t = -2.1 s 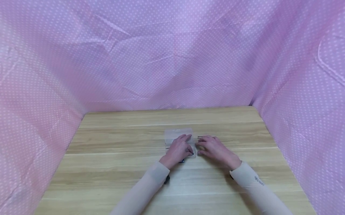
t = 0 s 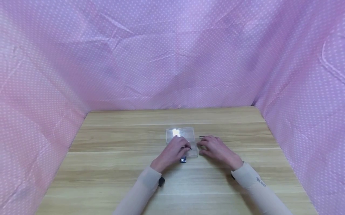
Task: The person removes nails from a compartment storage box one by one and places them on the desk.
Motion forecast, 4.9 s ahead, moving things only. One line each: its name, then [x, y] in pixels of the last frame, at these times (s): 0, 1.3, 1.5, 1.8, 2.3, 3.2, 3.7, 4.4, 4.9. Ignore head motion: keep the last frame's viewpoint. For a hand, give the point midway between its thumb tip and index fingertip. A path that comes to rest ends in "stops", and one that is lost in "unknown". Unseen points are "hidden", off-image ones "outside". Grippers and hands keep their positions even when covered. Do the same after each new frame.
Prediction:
thin dark metal nail: [188, 148] [165, 143] [161, 143] [159, 141] [154, 140] [152, 142] [152, 142] [150, 143] [150, 143]
left hand: [189, 150] [166, 146] [163, 145] [159, 144] [154, 142] [152, 144] [152, 145] [153, 142] [163, 146]

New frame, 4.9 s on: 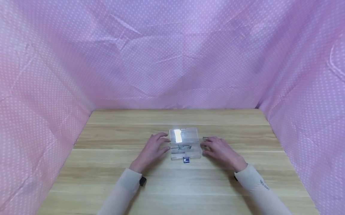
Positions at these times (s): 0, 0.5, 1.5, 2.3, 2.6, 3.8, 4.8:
left hand: [168, 146] [176, 154] [179, 156] [181, 158] [182, 157] [183, 154] [179, 154]

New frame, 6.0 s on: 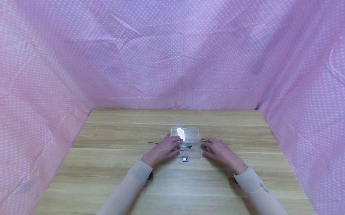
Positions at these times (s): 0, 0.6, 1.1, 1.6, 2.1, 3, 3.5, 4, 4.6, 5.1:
thin dark metal nail: [179, 149] [177, 146] [174, 146] [166, 145] [158, 145] [150, 145] stops
left hand: [178, 152] [175, 148] [171, 148] [164, 148] [158, 147] [150, 148] [151, 147] [151, 148] [152, 147] [163, 147]

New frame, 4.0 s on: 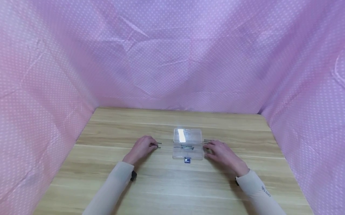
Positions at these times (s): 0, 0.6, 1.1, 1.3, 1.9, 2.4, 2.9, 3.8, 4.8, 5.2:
left hand: [155, 149] [156, 148] [167, 148] [174, 150] [177, 153] [177, 153] [178, 153] [181, 148] stops
right hand: [204, 153] [204, 153] [204, 153] [204, 153] [203, 144] [198, 148] [199, 151] [198, 152] unknown

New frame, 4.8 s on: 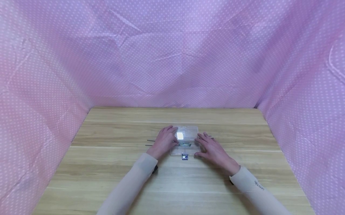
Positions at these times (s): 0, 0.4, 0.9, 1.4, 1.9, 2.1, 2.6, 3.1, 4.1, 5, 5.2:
thin dark metal nail: [180, 145] [180, 145] [180, 145] [182, 145] [182, 145] [183, 146] [182, 146] [180, 145] [174, 141] [163, 142] [160, 143]
left hand: [177, 146] [177, 147] [177, 147] [181, 147] [180, 146] [180, 146] [180, 147] [179, 146] [174, 143] [162, 145] [159, 146]

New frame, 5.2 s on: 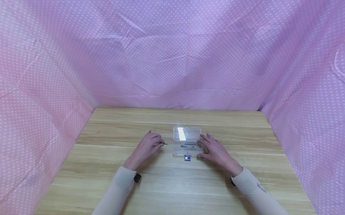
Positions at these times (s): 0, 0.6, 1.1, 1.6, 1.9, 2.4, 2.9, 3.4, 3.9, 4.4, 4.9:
thin dark metal nail: [163, 143] [156, 146] [156, 147] [155, 149] [155, 149] [156, 150] [153, 150] stops
left hand: [161, 146] [155, 149] [154, 150] [154, 151] [154, 151] [154, 151] [157, 152] [176, 148] [186, 147] stops

